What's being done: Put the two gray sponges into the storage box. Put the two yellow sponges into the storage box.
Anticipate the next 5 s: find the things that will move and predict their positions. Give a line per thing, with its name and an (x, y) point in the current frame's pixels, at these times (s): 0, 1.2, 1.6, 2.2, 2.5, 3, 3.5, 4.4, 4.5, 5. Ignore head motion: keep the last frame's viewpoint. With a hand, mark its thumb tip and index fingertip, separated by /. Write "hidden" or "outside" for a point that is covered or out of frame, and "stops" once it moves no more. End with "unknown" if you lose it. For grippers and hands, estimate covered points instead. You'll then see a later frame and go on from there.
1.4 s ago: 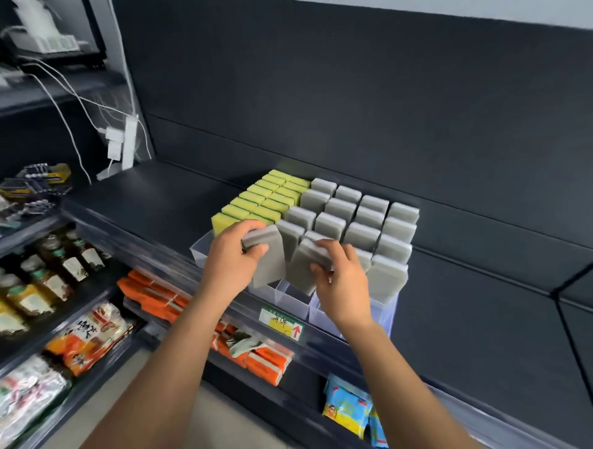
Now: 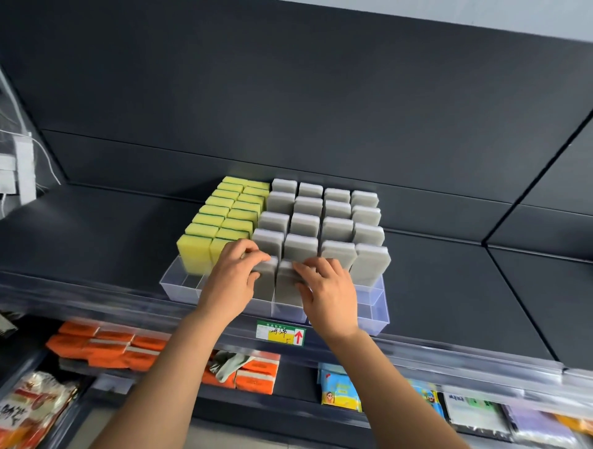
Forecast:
yellow sponge with green pad: hidden outside outside outside outside outside outside (467, 437) outside (280, 392)
yellow sponge with green pad: hidden outside outside outside outside outside outside (504, 385) (478, 395) (325, 344)
left hand: (253, 277)/(266, 261) (535, 366)/(550, 340) outside outside outside outside outside (449, 440)/(426, 405) outside/(393, 420) (247, 396)/(231, 365)
right hand: (302, 283)/(298, 266) outside outside outside outside outside outside (506, 373)/(500, 354) (478, 382)/(472, 362) (323, 333)/(315, 312)

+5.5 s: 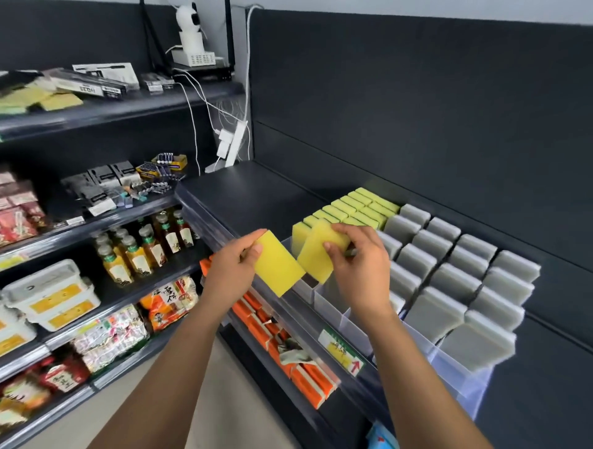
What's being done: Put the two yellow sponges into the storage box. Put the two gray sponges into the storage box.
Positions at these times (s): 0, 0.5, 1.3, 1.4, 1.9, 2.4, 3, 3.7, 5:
yellow sponge with green pad: (276, 263) (284, 229) (293, 238) (293, 241) (296, 249) stops
yellow sponge with green pad: (322, 250) (321, 245) (313, 258) stops
left hand: (259, 242)/(266, 225) (279, 210)/(291, 196) (292, 229)/(307, 216) (292, 232)/(308, 220) (290, 247)/(299, 235) (302, 253)/(313, 235) (439, 443)/(488, 426) outside unknown
right hand: (327, 241)/(332, 223) (324, 233)/(329, 223) (314, 264)/(323, 259) (314, 266)/(323, 263) (316, 265)/(325, 261) (337, 276)/(355, 259) outside unknown

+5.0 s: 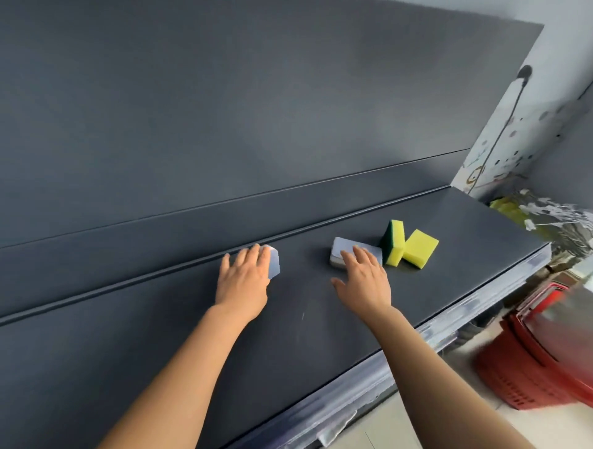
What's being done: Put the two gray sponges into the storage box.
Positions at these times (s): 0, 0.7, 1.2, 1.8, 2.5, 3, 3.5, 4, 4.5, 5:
gray sponge: (266, 263) (271, 267) (184, 330) outside hidden hidden hidden hidden hidden hidden
gray sponge: (355, 254) (305, 257) (224, 311) outside hidden hidden hidden hidden hidden hidden
left hand: (266, 275)/(266, 241) (272, 267)/(267, 241) (180, 302)/(175, 292) outside unknown
right hand: (333, 274)/(343, 246) (291, 256)/(300, 241) (210, 282)/(223, 255) outside unknown

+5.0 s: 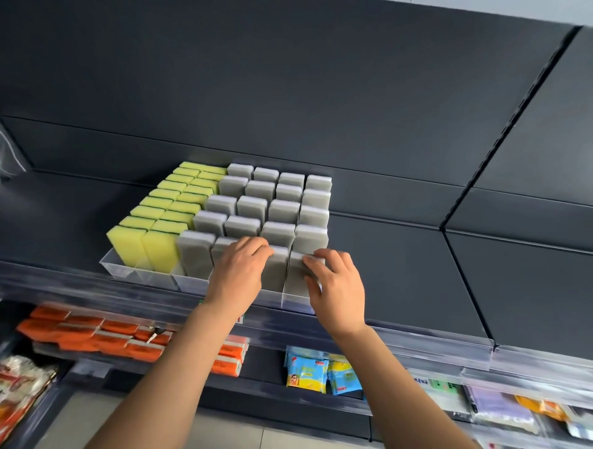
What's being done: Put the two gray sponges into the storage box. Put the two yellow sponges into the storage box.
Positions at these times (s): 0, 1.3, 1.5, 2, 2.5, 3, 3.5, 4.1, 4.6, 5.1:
left hand: (248, 274)/(266, 258) (500, 357)/(526, 337) (569, 378)/outside outside outside outside outside outside outside outside
right hand: (312, 275)/(308, 260) (591, 379)/outside outside outside outside outside outside outside outside outside

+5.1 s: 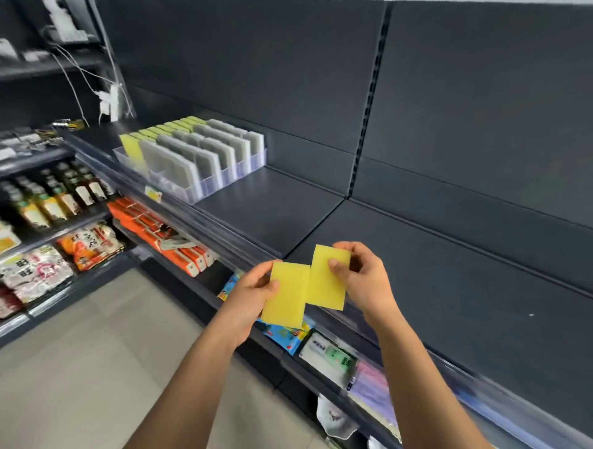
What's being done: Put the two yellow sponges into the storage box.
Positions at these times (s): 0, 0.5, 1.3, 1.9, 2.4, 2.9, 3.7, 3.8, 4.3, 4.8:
yellow sponge with green pad: (286, 294) (177, 265) (101, 195) (75, 167) (97, 152) (105, 145) (103, 133) (103, 133) (108, 135) (114, 146)
yellow sponge with green pad: (328, 277) (213, 243) (130, 177) (102, 156) (119, 144) (125, 144) (126, 157) stops
left hand: (277, 281)/(285, 261) (165, 253)/(171, 237) (92, 182)/(94, 173) (67, 157)/(73, 148) (92, 142)/(97, 133) (102, 138)/(108, 129) (102, 130)/(102, 116) (102, 131)/(103, 116) (106, 133)/(108, 120) (109, 142)/(113, 133)
right hand: (332, 259)/(333, 250) (209, 225)/(208, 218) (123, 163)/(122, 154) (94, 142)/(97, 136) (113, 133)/(117, 125) (120, 135)/(124, 128) (123, 155)/(118, 153) (124, 158)/(118, 155) (129, 158)/(124, 154) (129, 158)/(123, 151)

